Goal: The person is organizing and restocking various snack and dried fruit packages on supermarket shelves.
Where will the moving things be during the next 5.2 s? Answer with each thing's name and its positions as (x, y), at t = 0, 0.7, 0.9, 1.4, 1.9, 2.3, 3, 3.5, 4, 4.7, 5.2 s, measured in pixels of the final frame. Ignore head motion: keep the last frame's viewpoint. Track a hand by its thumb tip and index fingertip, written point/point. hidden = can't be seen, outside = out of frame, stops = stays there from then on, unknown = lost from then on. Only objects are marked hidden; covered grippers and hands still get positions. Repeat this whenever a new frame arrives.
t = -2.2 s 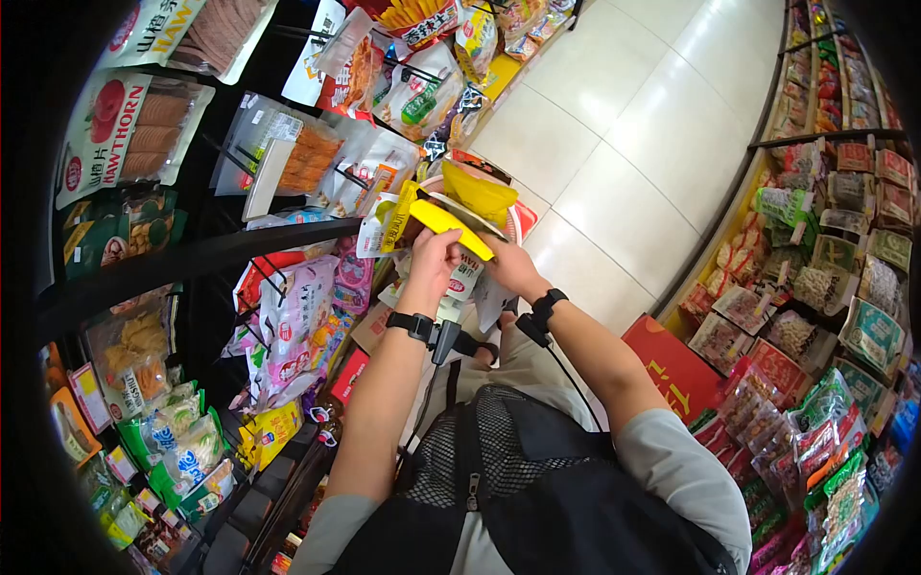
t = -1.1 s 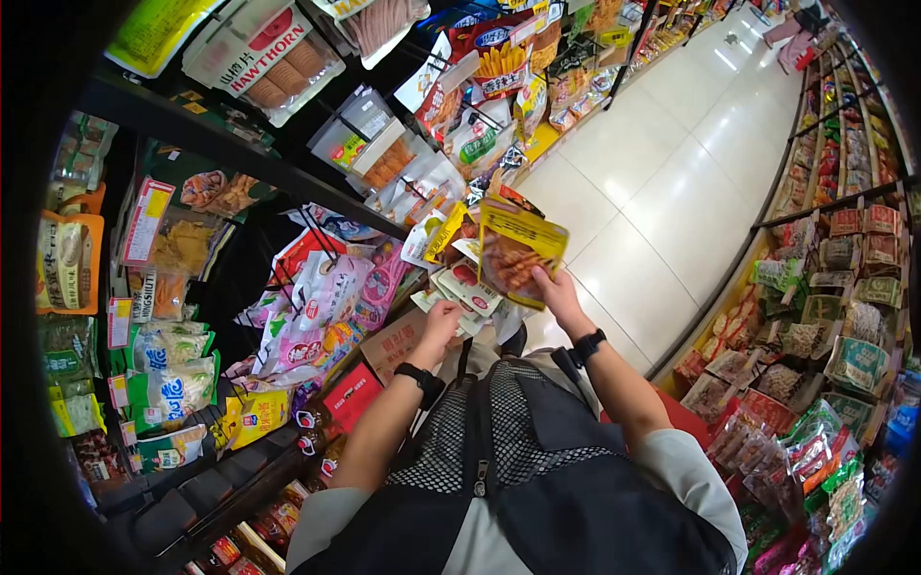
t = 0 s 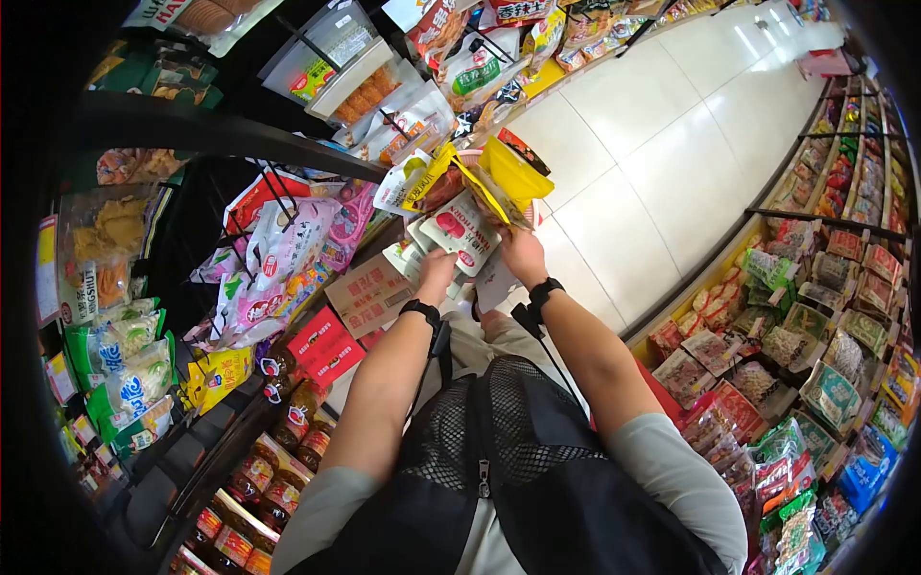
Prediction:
white hawthorn slices packet: (460, 234) (464, 270) (468, 282) (455, 332) (486, 406) (486, 430) (411, 71) outside outside outside outside
left hand: (458, 253)/(459, 257) (468, 277)/(487, 274) (411, 250)/(431, 260) (417, 364)/(379, 319) (463, 444)/(472, 426) (464, 465)/(470, 441) (387, 199)/(377, 159) (221, 90)/(220, 67) (207, 45)/(224, 27) (377, 172)/(383, 161) (587, 265)/(595, 284)
right hand: (502, 229)/(507, 232) (500, 304)/(496, 264) (496, 295)/(485, 277) (498, 345)/(482, 328) (526, 431)/(514, 405) (530, 455)/(518, 425) (537, 13)/(485, 10) outside unknown

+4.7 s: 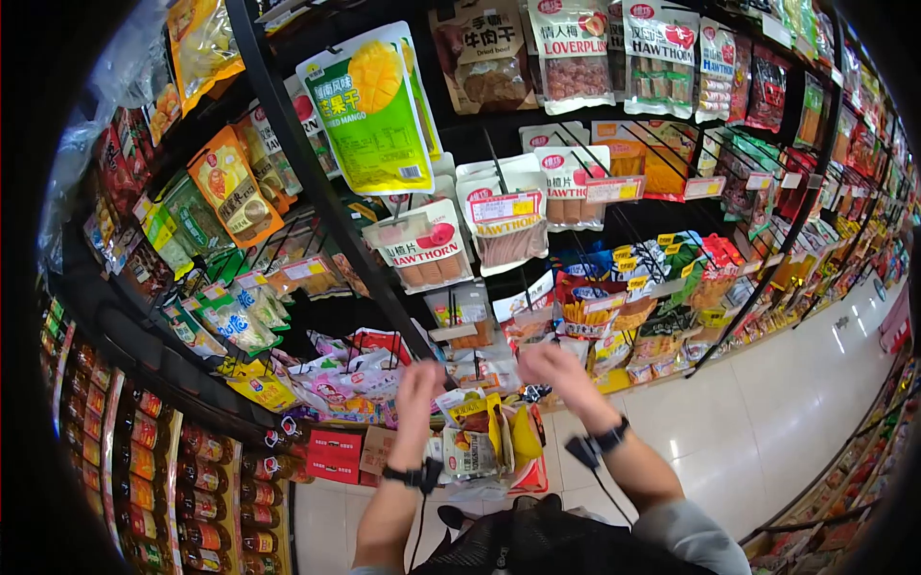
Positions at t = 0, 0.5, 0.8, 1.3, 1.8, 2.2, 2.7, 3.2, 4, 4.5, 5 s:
green and yellow dried mango packet: (367, 115) (367, 115) (367, 115) (367, 115) (367, 115) (365, 118) (368, 127) (420, 228) (456, 438) (476, 437) (476, 432)
left hand: (429, 371)/(435, 371) (487, 461)/(489, 475) (498, 467)/(499, 481) (500, 479)/(503, 487) (398, 359)/(398, 357) (374, 146)/(343, 135) (348, 161)/(311, 149) (307, 236)/(320, 211) (443, 445)/(437, 434) (485, 533)/(484, 540) (510, 524)/(517, 526)
right hand: (530, 361)/(522, 364) (560, 471)/(556, 475) (567, 479)/(563, 480) (569, 501)/(565, 500) (525, 322)/(524, 311) (396, 140)/(407, 116) (415, 115)/(406, 120) (451, 140)/(438, 148) (461, 453)/(461, 443) (478, 459)/(485, 456) (481, 455)/(487, 460)

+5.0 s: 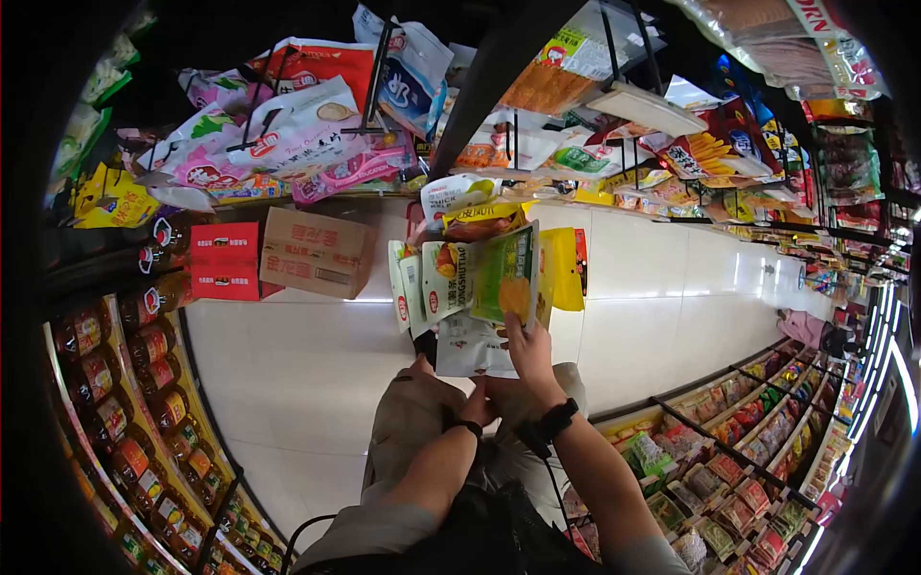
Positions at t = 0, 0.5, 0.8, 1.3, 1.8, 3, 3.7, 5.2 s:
green and yellow dried mango packet: (505, 273) (508, 278) (510, 279) (511, 278) (504, 284) (490, 253) (479, 258) (479, 258)
white sweet potato strip packets: (436, 280) (436, 280) (436, 280) (436, 280) (436, 280) (460, 273) (451, 266) (446, 445)
left hand: (498, 386)/(500, 383) (486, 396)/(479, 379) (492, 384)/(494, 375) (479, 373)/(485, 380) (394, 333)/(397, 337) (475, 320)/(468, 314) (453, 327)/(458, 306) outside/(410, 548)
right hand: (509, 315)/(509, 317) (514, 320)/(513, 323) (515, 317)/(512, 324) (514, 318)/(513, 320) (505, 338)/(515, 344) (470, 335)/(482, 299) (468, 322)/(476, 319) (513, 554)/(495, 522)

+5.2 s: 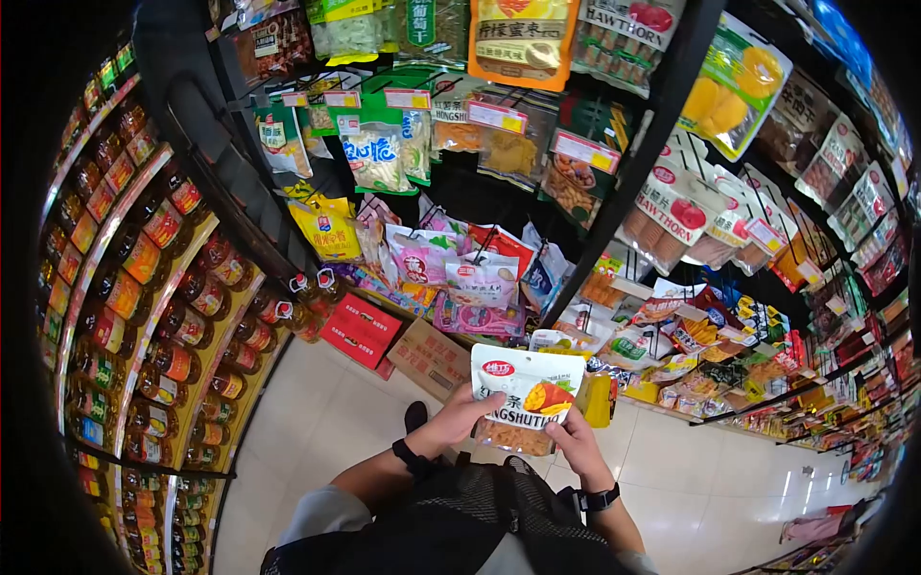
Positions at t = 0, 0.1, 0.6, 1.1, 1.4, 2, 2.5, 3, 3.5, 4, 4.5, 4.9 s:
white sweet potato strip packets: (524, 400) (508, 381) (435, 295) (412, 283) (410, 290) (416, 181) (418, 165) (427, 160) (426, 152) (427, 160) (458, 135) (465, 121)
left hand: (502, 395)/(512, 382) (482, 371)/(494, 364) (400, 263)/(418, 268) (384, 248)/(401, 253) (388, 259)/(403, 263) (389, 149)/(399, 142) (393, 125)/(403, 122) (401, 128)/(410, 123) (401, 116)/(408, 111) (404, 109)/(411, 105) (415, 98)/(420, 102) (434, 104)/(437, 102)
right hand: (547, 425)/(545, 402) (530, 403)/(528, 387) (443, 297)/(443, 287) (422, 278)/(421, 274) (425, 287)/(422, 282) (427, 191)/(426, 187) (430, 164)/(429, 160) (439, 165)/(439, 159) (437, 150)/(436, 146) (438, 155)/(435, 152) (468, 135)/(467, 135) (465, 115)/(478, 106)

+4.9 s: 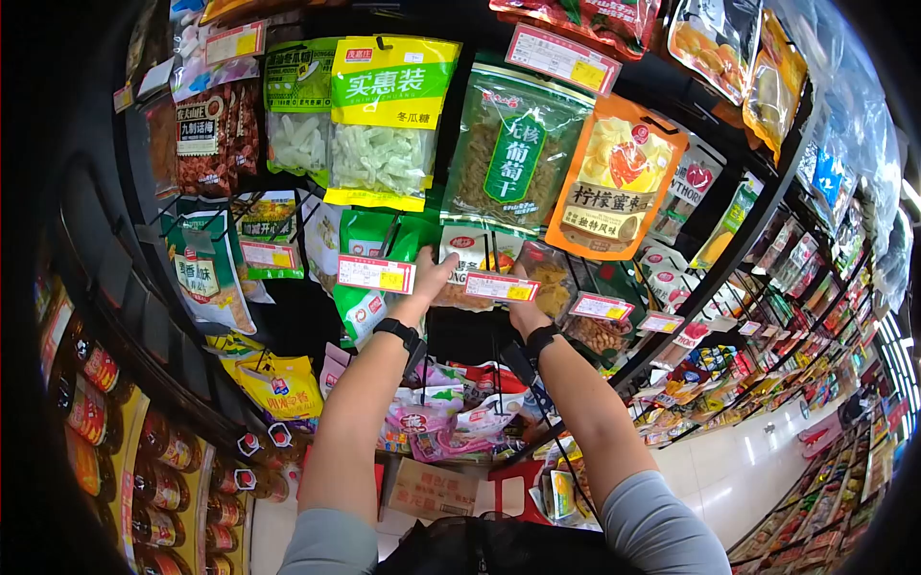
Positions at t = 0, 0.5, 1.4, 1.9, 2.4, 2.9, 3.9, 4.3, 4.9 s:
white sweet potato strip packets: (478, 269) (478, 268) (478, 284) (481, 305) (468, 307) (467, 295) stops
dark green nut packet: (599, 328) (599, 328) (599, 328) (599, 328) (599, 328) (599, 328) (605, 320) (621, 367) (601, 507)
left hand: (454, 255)/(446, 247) (461, 243)/(456, 235) (469, 253)/(458, 239) (470, 276)/(462, 266) (469, 316)/(456, 302) (451, 438)/(446, 435) (605, 321)/(595, 311) (621, 355)/(618, 343) (590, 500)/(589, 495)
right hand: (498, 271)/(502, 254) (520, 234)/(514, 227) (533, 243)/(502, 243) (541, 261)/(511, 257) (539, 307)/(525, 295) (564, 499)/(554, 504) (630, 426)/(624, 428) (648, 428)/(650, 410) (627, 518)/(620, 506)

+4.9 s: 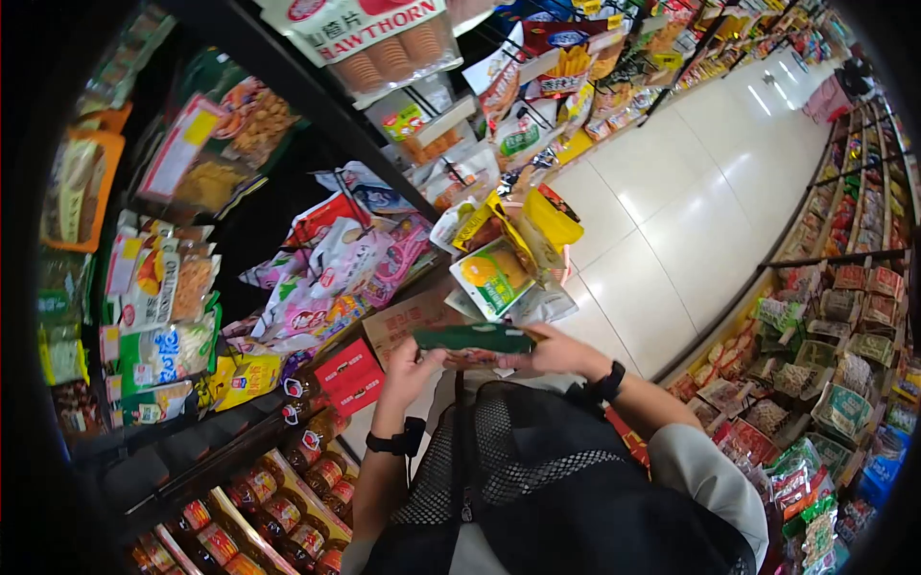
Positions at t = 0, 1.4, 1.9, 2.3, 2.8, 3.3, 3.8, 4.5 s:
green and yellow dried mango packet: (494, 276) (447, 319) (398, 406) (398, 16) hidden hidden hidden hidden
dark green nut packet: (475, 342) (498, 286) stops
left hand: (440, 350)/(440, 339) (416, 343)/(425, 327) (335, 414)/(356, 402) (302, 305)/(296, 151) unknown
right hand: (503, 367)/(494, 339) (526, 282)/(535, 256) (490, 409)/(504, 398) (654, 121)/(614, 115) unknown

